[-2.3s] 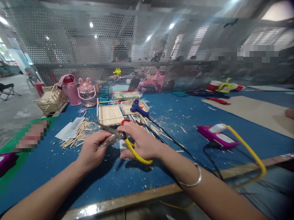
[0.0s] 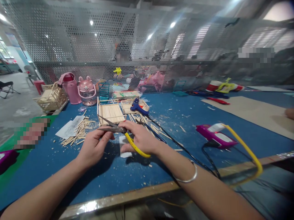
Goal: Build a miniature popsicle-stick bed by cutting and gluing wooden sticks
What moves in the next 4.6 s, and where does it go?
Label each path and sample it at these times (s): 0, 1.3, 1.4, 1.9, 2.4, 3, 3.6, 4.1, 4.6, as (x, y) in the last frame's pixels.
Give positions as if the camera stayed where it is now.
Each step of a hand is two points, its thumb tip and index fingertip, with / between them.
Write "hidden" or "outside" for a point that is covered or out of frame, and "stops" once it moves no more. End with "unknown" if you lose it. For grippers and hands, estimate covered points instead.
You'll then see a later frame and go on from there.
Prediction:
left hand: (111, 132)/(114, 136) (109, 135)/(114, 135) (109, 135)/(114, 135) (109, 135)/(114, 136) (108, 136)/(115, 138) (110, 136)/(114, 141) (112, 135)/(114, 143) (111, 133)/(114, 136) (109, 134)/(114, 136)
right hand: (118, 153)/(116, 129) (117, 159)/(114, 128) (117, 160)/(114, 129) (118, 161)/(115, 130) (118, 161)/(115, 132) (119, 156)/(117, 132) (119, 153)/(118, 134) (119, 157)/(116, 129) (119, 160)/(115, 128)

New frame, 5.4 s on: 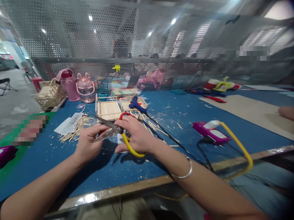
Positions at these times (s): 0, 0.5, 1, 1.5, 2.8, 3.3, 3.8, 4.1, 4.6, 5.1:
scissors with red and yellow handles: (120, 130) (121, 130) (153, 120) (153, 128) stops
thin wooden stick: (110, 130) (110, 131) (109, 145) (128, 141) (120, 128) (119, 130) (121, 132) (121, 131) (121, 129) (121, 128)
left hand: (108, 132)/(113, 133) (110, 131)/(114, 135) (112, 127)/(113, 128) (117, 128)/(112, 133) (122, 148)/(123, 127) (122, 147)/(123, 130) (122, 147)/(123, 127) (122, 146)/(123, 127) (122, 146)/(123, 131) (121, 147)/(122, 127)
right hand: (114, 155)/(113, 126) (115, 151)/(115, 128) (153, 130)/(152, 121) (135, 144)/(126, 132) (120, 126)/(125, 137) (119, 126)/(124, 136) (120, 128)/(126, 139) (120, 127)/(126, 139) (121, 127)/(125, 138) (123, 120)/(126, 130)

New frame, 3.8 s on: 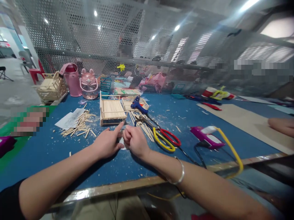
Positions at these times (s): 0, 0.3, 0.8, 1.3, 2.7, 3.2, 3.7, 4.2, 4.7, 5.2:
thin wooden stick: (124, 130) (124, 130) (124, 128) (124, 126) hidden (124, 130) (126, 135) (127, 139) (128, 135) (118, 120)
left hand: (123, 145)/(125, 126) (123, 144)/(125, 126) (123, 145)/(125, 130) (122, 145)/(124, 125) (122, 145)/(123, 126) (122, 145)/(123, 125) (122, 145)/(123, 124) (127, 144)/(126, 137) (123, 138)/(120, 145) (106, 120)/(106, 121)
right hand: (124, 126)/(129, 137) (124, 126)/(129, 137) (125, 125)/(128, 136) (126, 119)/(129, 129) unknown

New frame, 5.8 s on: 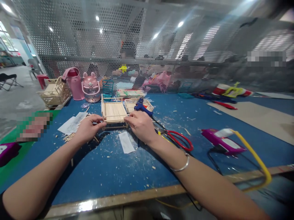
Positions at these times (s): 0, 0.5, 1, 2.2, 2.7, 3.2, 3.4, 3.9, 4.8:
thin wooden stick: (116, 122) (115, 120) (117, 120) (117, 118) (118, 116) stops
left hand: (106, 123)/(106, 121) (106, 121)/(105, 123) (106, 121)/(106, 123) (105, 119)/(104, 122) (105, 117)/(103, 120) (106, 118)/(105, 121) (106, 119)/(105, 122) (107, 119)/(105, 122) (108, 118)/(107, 114)
right hand: (127, 119)/(125, 121) (128, 119)/(126, 119) (129, 120)/(128, 121) (128, 116)/(128, 119) (131, 113)/(127, 113) (128, 115)/(128, 116) (128, 115)/(129, 117) (129, 115)/(131, 118) (131, 112)/(134, 115)

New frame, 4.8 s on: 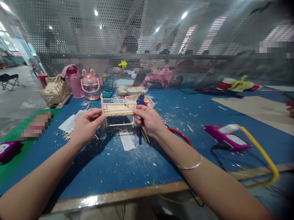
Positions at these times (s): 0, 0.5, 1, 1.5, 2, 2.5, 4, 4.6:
left hand: (107, 115)/(107, 111) (107, 116)/(106, 112) (107, 116)/(107, 114) (105, 115)/(105, 115) (104, 116)/(104, 116) (104, 116)/(105, 116) (103, 115)/(105, 114) (101, 114)/(103, 114)

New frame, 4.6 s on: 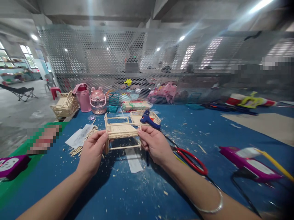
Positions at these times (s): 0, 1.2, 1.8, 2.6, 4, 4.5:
thin wooden stick: (123, 134) (123, 135) (126, 135) (92, 131) stops
blue hot glue gun: (148, 120) (148, 120) (148, 120) (147, 118) (180, 150) (182, 142)
left hand: (108, 133)/(110, 131) (109, 134)/(108, 132) (115, 134)/(114, 134) (111, 139)/(102, 139) (108, 135)/(99, 140) (109, 137)/(98, 142)
right hand: (137, 129)/(138, 133) (137, 131)/(137, 133) (137, 132)/(135, 134) (150, 117)/(145, 121) (179, 162)/(182, 159) (177, 148)/(179, 146)

